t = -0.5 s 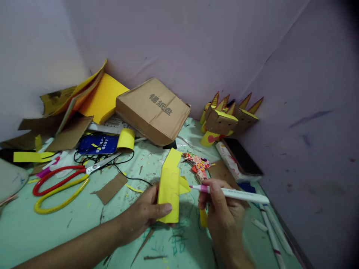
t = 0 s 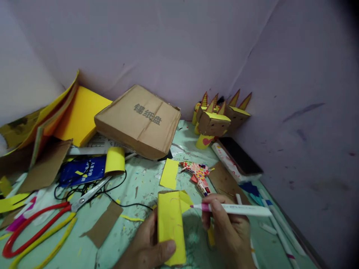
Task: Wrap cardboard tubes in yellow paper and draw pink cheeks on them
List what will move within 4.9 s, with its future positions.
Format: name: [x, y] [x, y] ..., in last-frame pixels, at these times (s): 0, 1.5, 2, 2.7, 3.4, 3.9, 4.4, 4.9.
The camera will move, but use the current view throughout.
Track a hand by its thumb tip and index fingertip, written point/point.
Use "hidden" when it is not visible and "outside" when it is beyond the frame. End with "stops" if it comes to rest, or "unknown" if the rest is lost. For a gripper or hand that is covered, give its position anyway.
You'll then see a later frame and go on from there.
yellow paper-wrapped cardboard tube: [171, 227] [180, 231] [180, 229] [180, 228] [179, 227] [179, 228] [181, 227] [160, 215]
white marker with pink tip: [231, 209] [232, 217] [227, 217] [222, 220] [220, 219] [228, 212] [239, 218] [322, 250]
left hand: [177, 244]/[178, 207] [196, 256]/[183, 214] [194, 254]/[183, 211] [192, 251]/[182, 212] [192, 252]/[182, 212] [193, 253]/[182, 210] [189, 249]/[183, 210] [173, 232]/[163, 206]
right hand: [210, 198]/[201, 207] [207, 205]/[200, 210] [203, 206]/[197, 210] [197, 210]/[192, 215] [198, 212]/[192, 221] [205, 203]/[200, 214] [211, 202]/[205, 208] [286, 229]/[276, 209]

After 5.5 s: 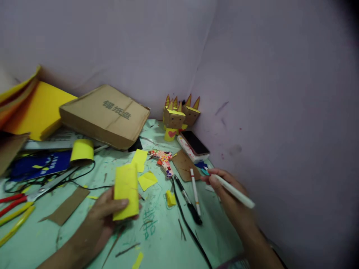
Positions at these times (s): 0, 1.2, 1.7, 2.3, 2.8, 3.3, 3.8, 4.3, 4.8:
yellow paper-wrapped cardboard tube: [126, 192] [128, 199] [130, 197] [129, 198] stops
white marker with pink tip: [230, 188] [167, 183] [161, 183] [160, 184] [154, 187] [156, 184] stops
left hand: [135, 199]/[134, 188] [139, 198]/[144, 191] [141, 195]/[144, 186] [140, 196]/[146, 184] stops
right hand: [209, 177]/[207, 172] [146, 178]/[145, 177] [143, 182]/[142, 188] [141, 182]/[140, 187] [136, 186]/[135, 190] stops

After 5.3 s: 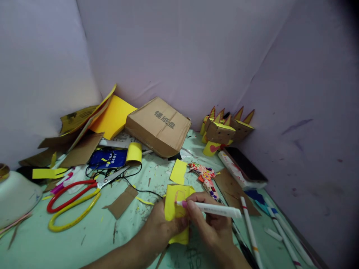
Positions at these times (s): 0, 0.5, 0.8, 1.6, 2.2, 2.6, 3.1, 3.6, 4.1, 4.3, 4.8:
white marker with pink tip: [209, 208] [211, 205] [214, 205] [212, 205] [212, 206] [215, 206] [215, 206] [217, 204] [212, 206] [210, 206] [214, 205]
left hand: [194, 216]/[198, 202] [193, 217]/[193, 202] [193, 218]/[190, 201] [193, 216]/[190, 201] [194, 217]/[190, 201] [193, 219]/[190, 202] [193, 218]/[189, 201] [194, 220]/[190, 203] [194, 218]/[189, 202] stops
right hand: [189, 202]/[186, 207] [191, 197]/[187, 201] [192, 196]/[188, 199] [191, 196]/[187, 199] [191, 197]/[188, 199] [193, 196]/[189, 199] [194, 195]/[192, 200] [195, 196]/[192, 201] [193, 196]/[190, 204] [192, 199]/[188, 204] [191, 199]/[189, 204]

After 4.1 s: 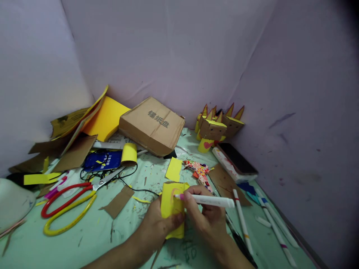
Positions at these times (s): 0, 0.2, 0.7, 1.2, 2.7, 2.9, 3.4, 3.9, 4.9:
white marker with pink tip: [204, 200] [202, 200] [206, 199] [204, 201] [210, 207] [210, 208] [213, 208] [211, 209] [211, 206]
right hand: [186, 192]/[184, 199] [185, 194]/[182, 200] [185, 195]/[183, 200] [185, 194]/[182, 198] [190, 201]/[186, 202] [190, 199]/[187, 202] [192, 199]/[191, 203] [191, 199]/[190, 205] [191, 198]/[188, 203]

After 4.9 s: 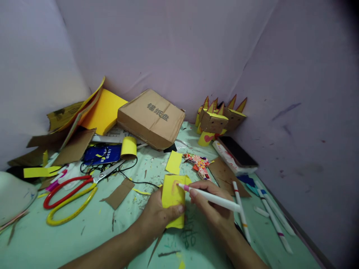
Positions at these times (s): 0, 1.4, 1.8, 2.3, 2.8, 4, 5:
white marker with pink tip: [210, 197] [212, 197] [211, 199] [222, 190] [210, 203] [204, 203] [311, 249]
right hand: [190, 190]/[187, 194] [191, 191]/[191, 199] [192, 191]/[192, 199] [202, 185]/[198, 190] [189, 199]/[188, 197] [189, 199]/[184, 197] [290, 232]/[285, 220]

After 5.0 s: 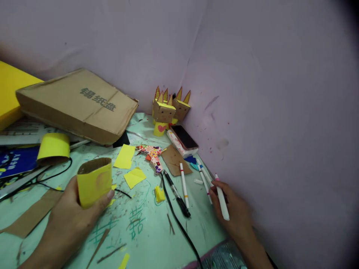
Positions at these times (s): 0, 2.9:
white marker with pink tip: [221, 198] [184, 259]
white marker cap: [199, 182] [143, 239]
right hand: [212, 191]/[211, 184] [171, 246]/[162, 258]

